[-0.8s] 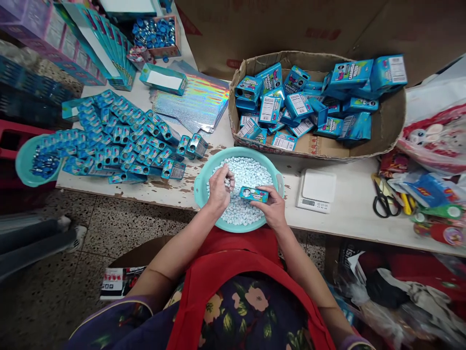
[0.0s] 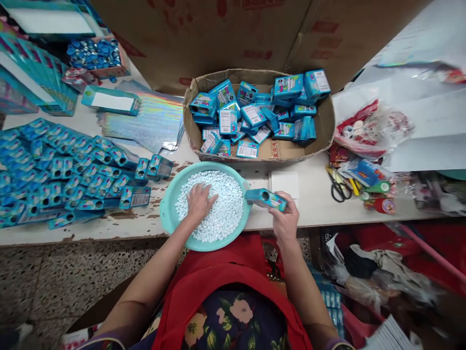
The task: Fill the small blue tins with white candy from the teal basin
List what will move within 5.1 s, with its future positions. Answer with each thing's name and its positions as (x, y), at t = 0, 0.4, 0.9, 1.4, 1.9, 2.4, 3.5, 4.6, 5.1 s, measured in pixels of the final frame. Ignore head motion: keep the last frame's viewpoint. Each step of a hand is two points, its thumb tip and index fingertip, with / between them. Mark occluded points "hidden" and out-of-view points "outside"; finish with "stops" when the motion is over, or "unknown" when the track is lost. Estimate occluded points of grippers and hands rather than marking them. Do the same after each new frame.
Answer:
small blue candy tin: (267, 199) (291, 185) (290, 184) (290, 184) (290, 184) (290, 184) (221, 204) (290, 187) (291, 186)
small blue candy tin: (211, 144) (214, 141) (218, 136) (234, 225) (269, 215) (263, 212) stops
left hand: (216, 196)/(213, 188) (230, 148)/(226, 136) (219, 148)/(218, 142) (218, 203)/(215, 189) (218, 201)/(219, 203) (208, 183)/(212, 189) (194, 176)/(201, 189) (224, 184)/(224, 183) (224, 185)/(224, 183)
right hand: (267, 206)/(276, 194) (292, 188)/(304, 183) (277, 204)/(289, 193) (227, 236)/(232, 213) (264, 217)/(272, 211) (287, 188)/(308, 184) (216, 207)/(220, 197) (320, 207)/(327, 205) (293, 191)/(306, 186)

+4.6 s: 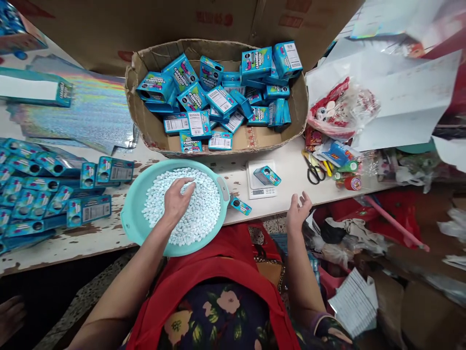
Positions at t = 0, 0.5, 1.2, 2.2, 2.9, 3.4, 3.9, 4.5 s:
small blue candy tin: (267, 176) (268, 175) (107, 154) (129, 158) stops
small blue candy tin: (240, 205) (240, 205) (240, 205) (219, 207) (193, 219) (188, 224) (193, 222) (190, 220)
left hand: (193, 184)/(194, 181) (193, 185)/(195, 182) (114, 165)/(87, 152) (199, 192)/(196, 189) (160, 200)/(163, 198) (159, 198)/(161, 191) (159, 201)/(166, 205) (162, 211)/(175, 216)
right hand: (295, 194)/(302, 191) (269, 181)/(282, 174) (257, 198)/(262, 183) (216, 209)/(225, 198) (185, 224)/(189, 212) (180, 229)/(184, 214) (182, 229)/(186, 215) (183, 227)/(186, 213)

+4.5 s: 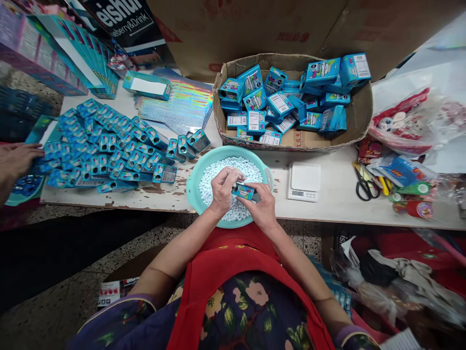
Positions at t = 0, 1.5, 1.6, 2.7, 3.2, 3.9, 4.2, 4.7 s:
small blue candy tin: (245, 192) (243, 191) (242, 191) (249, 187) (249, 186) (252, 187) (253, 186) (254, 179)
left hand: (237, 171)/(242, 180) (228, 164)/(226, 170) (228, 162)/(226, 170) (240, 158)/(238, 168) (239, 155)/(238, 166) (241, 152)/(237, 165) (248, 154)/(245, 167) (251, 160)/(254, 163)
right hand: (238, 195)/(244, 184) (236, 195)/(241, 185) (236, 195)/(241, 185) (243, 191)/(249, 181) (243, 189)/(250, 179) (250, 193)/(256, 182) (249, 191)/(256, 181) (250, 184)/(256, 173)

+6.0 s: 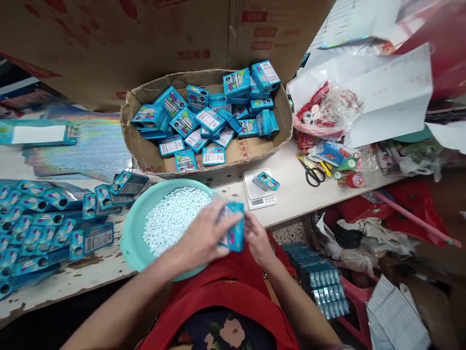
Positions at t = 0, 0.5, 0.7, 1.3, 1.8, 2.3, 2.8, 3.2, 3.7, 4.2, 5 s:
small blue candy tin: (266, 182) (266, 182) (266, 182) (266, 182) (227, 212) (261, 198) (266, 183) (265, 183) (265, 183) (267, 185) (126, 220)
small blue candy tin: (233, 227) (248, 233) (243, 215) stops
left hand: (227, 240)/(237, 210) (194, 215)/(194, 210) (194, 217)/(195, 213) (181, 213)/(184, 207) (183, 196)/(203, 195) (184, 215)/(184, 205) (187, 214)/(188, 208) (185, 209)/(186, 205) (191, 209)/(191, 206) (187, 217)/(191, 215) (121, 235)/(103, 228)
right hand: (248, 230)/(243, 215) (245, 234)/(251, 215) (238, 221)/(245, 208) (264, 192)/(281, 182) (231, 220)/(227, 209) (254, 207)/(265, 195) (272, 191)/(281, 184) (296, 203)/(296, 202) (282, 201)/(286, 194) (263, 192)/(271, 183) (232, 218)/(237, 198)

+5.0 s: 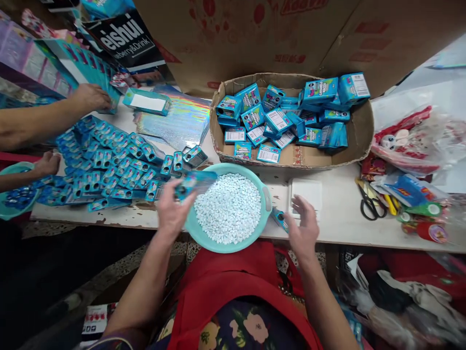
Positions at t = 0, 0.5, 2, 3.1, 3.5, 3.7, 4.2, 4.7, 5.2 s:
small blue candy tin: (195, 184) (178, 182) stops
small blue candy tin: (281, 219) (287, 220) (239, 213) (241, 208) (240, 211) (248, 216) (260, 212) (237, 214) (238, 212)
left hand: (194, 194)/(184, 183) (180, 188)/(172, 180) (224, 183)/(224, 192) (228, 180)/(230, 188) (228, 184)/(231, 192) (224, 176)/(227, 180) (237, 197)/(233, 201) (220, 187)/(222, 192) (220, 181)/(222, 194)
right hand: (285, 215)/(295, 198) (285, 224)/(294, 218) (233, 217)/(236, 205) (234, 214)/(239, 202) (235, 214)/(239, 203) (243, 221)/(248, 207) (255, 218)/(262, 205) (232, 218)/(236, 207) (233, 217)/(237, 205)

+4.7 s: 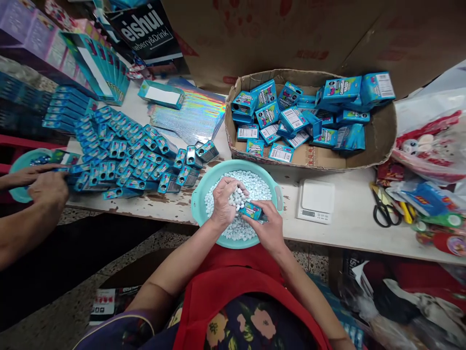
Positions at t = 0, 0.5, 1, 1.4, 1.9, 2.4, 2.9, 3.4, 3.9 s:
small blue candy tin: (251, 210) (253, 208) (252, 208) (253, 207) (255, 207) (266, 212) (338, 198) stops
small blue candy tin: (245, 101) (245, 101) (245, 101) (245, 101) (245, 101) (245, 101) (245, 101) (249, 103) (254, 115)
left hand: (237, 182)/(238, 187) (239, 176)/(239, 189) (235, 176)/(239, 191) (235, 175)/(236, 188) (249, 180)/(245, 194) (236, 181)/(235, 192) (255, 154)/(255, 150) (257, 113)/(245, 99) (282, 183)/(274, 178)
right hand: (245, 214)/(250, 203) (247, 213)/(251, 201) (246, 212)/(252, 200) (246, 211)/(251, 199) (247, 211)/(252, 199) (266, 219)/(272, 205) (335, 199)/(346, 197) (334, 227)/(342, 225) (291, 235)/(297, 228)

